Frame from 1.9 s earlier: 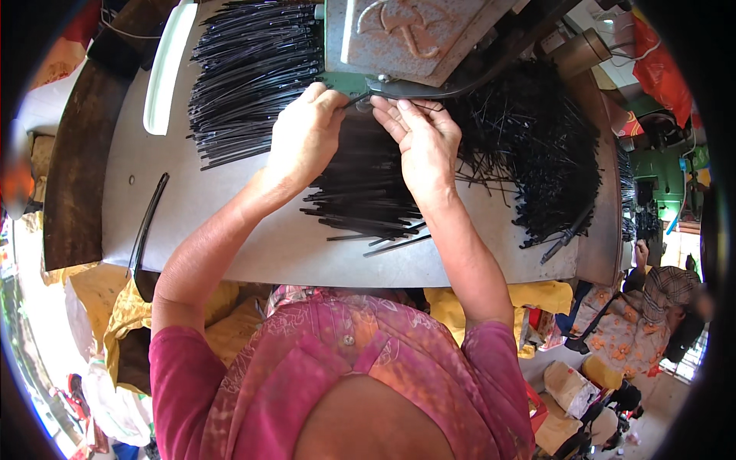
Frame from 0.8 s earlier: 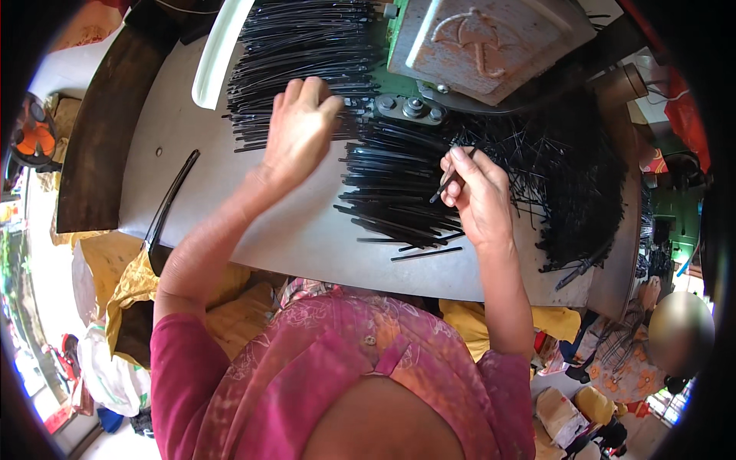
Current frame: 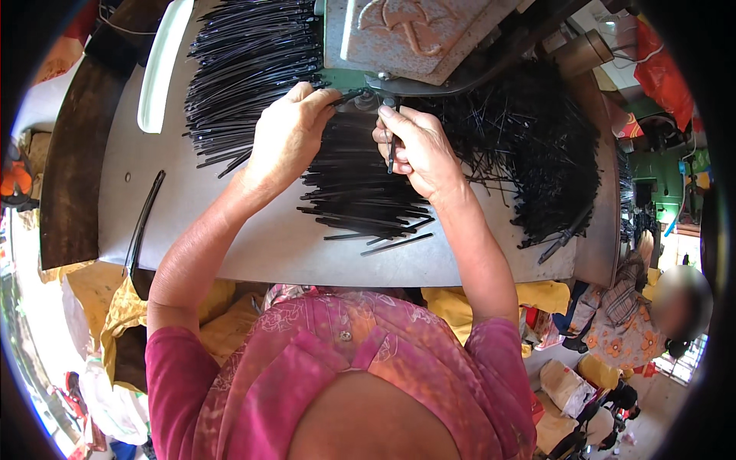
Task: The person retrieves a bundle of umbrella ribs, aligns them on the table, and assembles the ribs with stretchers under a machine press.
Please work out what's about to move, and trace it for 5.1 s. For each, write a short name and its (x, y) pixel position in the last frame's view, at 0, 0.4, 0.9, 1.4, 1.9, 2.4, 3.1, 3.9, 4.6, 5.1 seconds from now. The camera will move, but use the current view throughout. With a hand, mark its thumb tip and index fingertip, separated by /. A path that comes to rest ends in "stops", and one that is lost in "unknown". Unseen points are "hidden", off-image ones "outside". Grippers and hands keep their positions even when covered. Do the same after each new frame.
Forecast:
black umbrella rib assembly: (287, 130) (288, 131) (310, 150) (336, 174) (340, 109) (361, 86) (346, 87) (330, 89) (321, 177) (306, 173)
short black stretcher: (391, 143) (393, 143) (390, 142) (368, 151) hidden hidden hidden hidden hidden hidden
long thin black rod: hidden hidden hidden hidden hidden hidden hidden hidden (397, 135) (398, 187)
left hand: (329, 109)/(335, 94) (327, 110)/(332, 94) (313, 112)/(328, 90) (359, 164)/(352, 184) (362, 129)/(361, 142) (338, 75)/(348, 89) (334, 77)/(343, 92) (344, 84)/(354, 97) (358, 130)/(357, 130) (345, 129)/(348, 118)
right hand: (385, 107)/(381, 128) (385, 107)/(382, 126) (382, 111)/(379, 129) (379, 128)/(369, 133) (422, 99)/(413, 100) (425, 94)/(409, 91) (419, 101)/(413, 103) (559, 186)/(567, 171) (443, 155)/(442, 131) (381, 115)/(379, 116)

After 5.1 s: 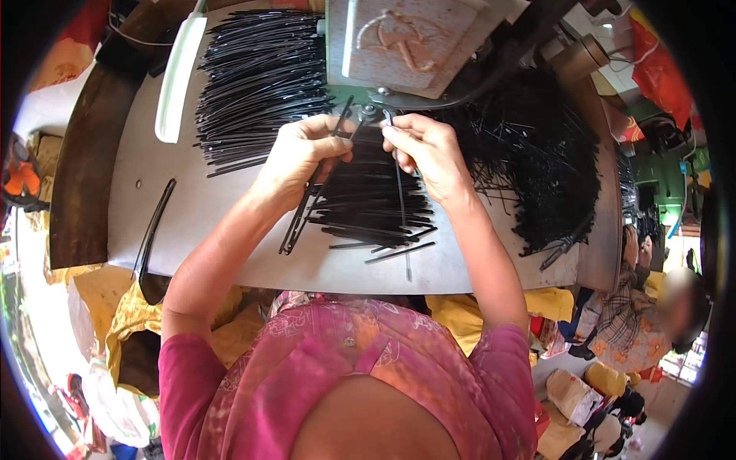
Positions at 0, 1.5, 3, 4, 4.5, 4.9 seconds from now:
black umbrella rib assembly: (313, 184) (310, 184) (328, 181) (148, 216) stops
thin hooked wire: hidden hidden hidden (449, 159) (416, 117) (421, 121)
long thin black rod: (401, 198) (408, 203) (341, 202) hidden hidden hidden
left hand: (350, 142)/(353, 132) (348, 141)/(340, 150) (359, 126)/(345, 139) (361, 172)/(363, 167) (337, 122)/(338, 109) (332, 116)/(333, 104)
right hand: (385, 129)/(383, 129) (383, 124)/(379, 136) (465, 189)/(465, 186) (447, 157)/(443, 159) (414, 116)/(413, 114) (412, 117)/(413, 113)

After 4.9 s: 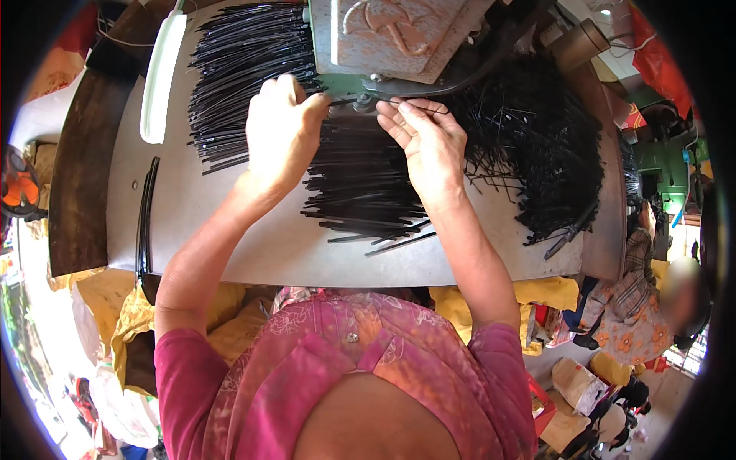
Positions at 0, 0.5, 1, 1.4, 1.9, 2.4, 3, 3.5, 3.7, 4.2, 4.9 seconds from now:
black umbrella rib assembly: hidden hidden hidden hidden hidden hidden hidden hidden (251, 124) (288, 131) (317, 156)
short black stretcher: (336, 103) (339, 108) (342, 106) (344, 105) (345, 102) (382, 141) (397, 180) (402, 174) (405, 172) (394, 146) (384, 133)
thin hooked wire: (416, 107) (413, 106) (410, 104) (407, 102) (407, 103) (410, 134) (428, 142) (396, 125) (397, 121) hidden hidden
left hand: (323, 107)/(324, 94) (331, 122)/(337, 107) (334, 118)/(338, 103) (335, 116)/(339, 101) (331, 112)/(340, 98) (371, 124)/(369, 133) (342, 158)/(343, 152) (274, 134)/(278, 125) (275, 125)/(278, 118) (324, 113)/(329, 99) (315, 128)/(333, 97)
right hand: (407, 103)/(408, 100) (401, 100)/(402, 98) (399, 100)/(401, 98) (396, 98)/(398, 93) (397, 100)/(399, 95) (407, 128)/(403, 122) (415, 155)/(413, 156) (399, 132)/(399, 156) (399, 129)/(397, 152) (383, 106)/(382, 128) (379, 106)/(379, 127)

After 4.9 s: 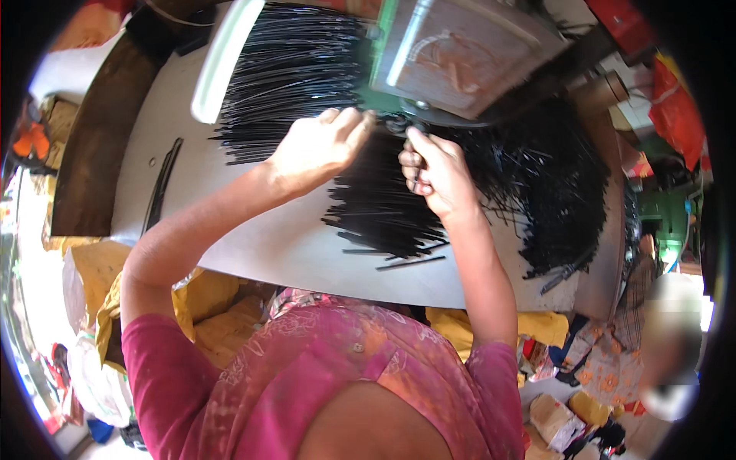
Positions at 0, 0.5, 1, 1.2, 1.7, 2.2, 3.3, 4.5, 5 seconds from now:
black umbrella rib assembly: (347, 166) (365, 189) (388, 119) (391, 109) (385, 111) (386, 110) (389, 113) (334, 161) (322, 180)
short black stretcher: (412, 155) (390, 167) hidden hidden hidden hidden hidden hidden hidden
left hand: (348, 138)/(371, 112) (377, 189)/(362, 209) (387, 129)/(384, 150) (377, 99)/(384, 118) (368, 102)/(377, 117) (370, 103)/(380, 119) (372, 105)/(380, 121) (355, 121)/(356, 124) (350, 128)/(351, 135)
right hand: (412, 129)/(408, 149) (408, 144)/(395, 148) (459, 127)/(445, 125) (458, 122)/(442, 120) (451, 126)/(437, 124) (450, 128)/(437, 123) unknown

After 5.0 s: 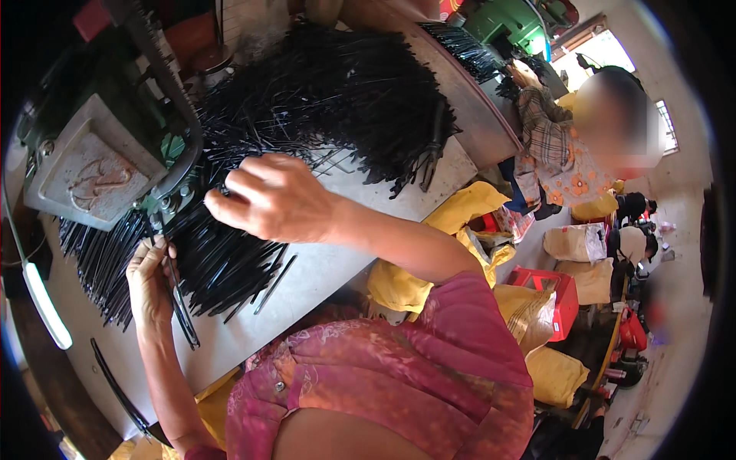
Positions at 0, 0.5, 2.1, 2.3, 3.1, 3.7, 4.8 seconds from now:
black umbrella rib assembly: (175, 287) (160, 300) (162, 300) (162, 301) (166, 290) (170, 285) (95, 392)
long thin black rod: hidden (257, 228) (254, 227) (254, 228) (234, 254) (225, 259) hidden
left hand: (157, 236)/(164, 237) (175, 235)/(175, 232) (179, 229)/(179, 224) (179, 230)/(178, 225) (181, 219)/(184, 232) (183, 214)/(184, 225) (106, 237)/(104, 229)
right hand: (229, 202)/(227, 196) (191, 197)/(195, 204) (184, 193)/(190, 201) (182, 195)/(186, 202) (186, 200)/(189, 208) (184, 198)/(192, 213) (368, 296)/(335, 291)

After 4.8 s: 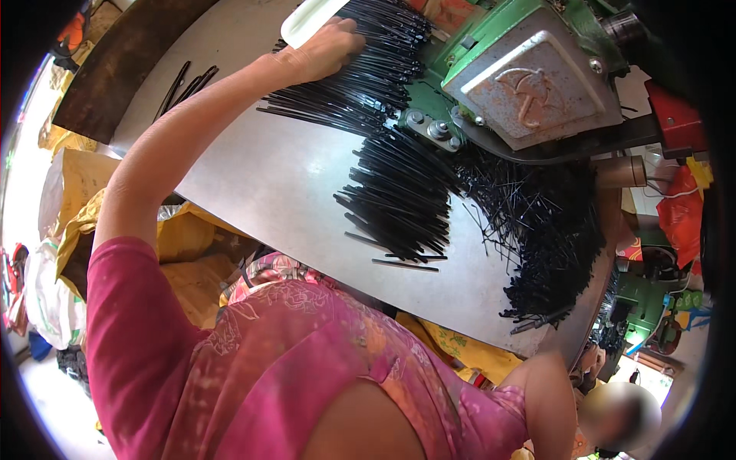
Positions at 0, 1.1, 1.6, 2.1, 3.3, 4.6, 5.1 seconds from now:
black folded umbrella rib with metal tip: hidden (344, 84) (336, 95) (340, 137) (358, 174) hidden hidden
left hand: (350, 51)/(357, 46) (345, 71)/(349, 81) (336, 81)/(342, 95) (340, 129)/(346, 137) (348, 158)/(353, 173) (334, 76)/(342, 65) (328, 75)/(328, 70)
right hand: (533, 368)/(522, 347) outside outside (496, 226)/(483, 228) (396, 135)/(392, 150) (472, 192)/(462, 195) unknown

